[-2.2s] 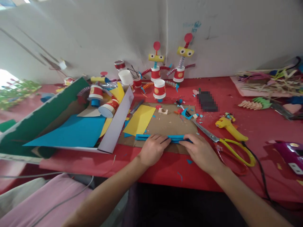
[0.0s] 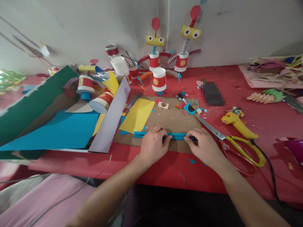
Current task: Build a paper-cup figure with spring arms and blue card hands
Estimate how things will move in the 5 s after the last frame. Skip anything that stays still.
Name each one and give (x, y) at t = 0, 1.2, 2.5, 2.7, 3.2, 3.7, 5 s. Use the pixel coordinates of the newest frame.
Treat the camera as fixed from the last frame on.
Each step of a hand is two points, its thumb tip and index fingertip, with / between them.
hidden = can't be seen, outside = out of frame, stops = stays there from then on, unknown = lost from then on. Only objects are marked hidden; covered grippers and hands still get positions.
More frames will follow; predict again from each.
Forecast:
left hand: (169, 136)/(166, 140) (169, 138)/(181, 134) (152, 136)/(152, 137) (142, 135)/(141, 137) (150, 144)/(157, 137) (162, 154)/(162, 141) (157, 147)/(146, 131)
right hand: (187, 137)/(187, 140) (193, 139)/(193, 140) (170, 153)/(169, 137) (170, 153)/(170, 137) (169, 152)/(169, 137) (164, 137)/(160, 134) (163, 141)/(156, 136)

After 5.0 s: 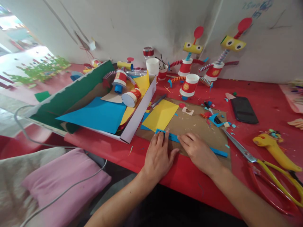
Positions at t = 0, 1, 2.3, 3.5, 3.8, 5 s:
left hand: (178, 149)/(169, 131) (170, 141)/(169, 134) (194, 150)/(196, 141) (205, 154)/(210, 143) stops
right hand: (184, 145)/(177, 139) (204, 148)/(194, 142) (220, 154)/(210, 149) (220, 151)/(217, 148) (221, 155)/(215, 150) (215, 147)/(213, 150)

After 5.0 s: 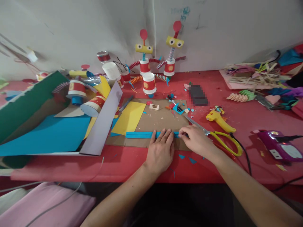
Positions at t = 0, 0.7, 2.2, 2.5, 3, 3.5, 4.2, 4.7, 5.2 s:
folded blue card strip: (158, 135) (158, 135) (152, 137) (157, 138) (154, 136) stops
yellow hot glue gun: (219, 120) (219, 120) (219, 120) (219, 120) (219, 120) (212, 125) (198, 135) (196, 135) (191, 133)
right hand: (180, 135)/(180, 137) (182, 135)/(184, 139) (169, 149)/(170, 134) (178, 150)/(179, 136) (224, 134)/(223, 129) unknown

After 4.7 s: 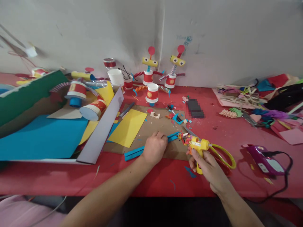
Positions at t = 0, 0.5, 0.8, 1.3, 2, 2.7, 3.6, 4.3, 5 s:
yellow hot glue gun: (197, 146) (193, 144) (191, 143) (192, 143) (185, 148) (169, 155) (144, 166) (172, 153) (153, 162)
left hand: (166, 139)/(164, 142) (167, 138)/(165, 141) (167, 138)/(165, 141) (166, 139)/(165, 140) (134, 157)/(136, 148) (131, 159)/(135, 150) (126, 165)/(129, 152) stops
right hand: (192, 148)/(189, 154) (188, 147)/(185, 153) (186, 146)/(186, 154) (185, 146)/(187, 153) (179, 152)/(181, 159) (165, 158)/(166, 165) (141, 171)/(145, 181) (168, 155)/(170, 164) (149, 167)/(153, 176)

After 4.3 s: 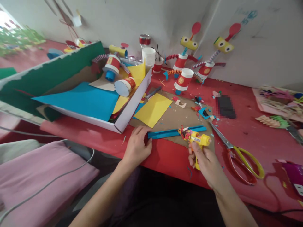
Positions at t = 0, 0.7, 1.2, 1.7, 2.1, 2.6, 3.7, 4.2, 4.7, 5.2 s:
folded blue card strip: (174, 133) (175, 133) (175, 133) (173, 131) (177, 130) (176, 130) (174, 133) (206, 116) (202, 119) (202, 126)
yellow hot glue gun: (198, 141) (178, 144) (185, 142) (263, 136) (248, 137) (251, 141) stops
left hand: (148, 139)/(153, 133) (148, 140)/(153, 132) (148, 140)/(153, 133) (154, 141)/(161, 129) (182, 137)/(181, 131) (176, 131)/(179, 126) (163, 133)/(165, 128) (207, 130)/(197, 126) (205, 128)/(199, 128) (199, 134)/(193, 132)
right hand: (192, 142)/(190, 152) (173, 147)/(172, 157) (180, 145)/(180, 153) (248, 138)/(254, 147) (248, 140)/(251, 135) (194, 135)/(187, 128) (185, 132)/(184, 133) (203, 121)/(202, 126) (203, 118)/(202, 122) (228, 109)/(226, 115)

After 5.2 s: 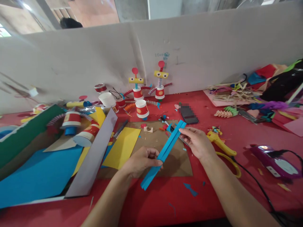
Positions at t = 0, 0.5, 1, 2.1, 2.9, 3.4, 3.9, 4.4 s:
folded blue card strip: (165, 153) (161, 151) (161, 149) (136, 141) (151, 160) (150, 161) stops
yellow hot glue gun: (219, 141) (219, 141) (219, 141) (219, 141) (219, 141) (219, 141) (218, 138) (190, 161)
left hand: (164, 164)/(160, 162) (162, 160)/(159, 158) (162, 159)/(158, 158) (139, 135)/(139, 137) (156, 161)/(160, 152) (158, 154)/(163, 153) (157, 153)/(162, 152) (156, 154)/(159, 151)
right hand: (178, 129)/(182, 132) (160, 148)/(163, 151) (192, 120)/(186, 124) (152, 155)/(157, 165) (167, 146)/(168, 142) (183, 150)/(180, 150) (216, 142)/(218, 138) (183, 165)/(186, 173)

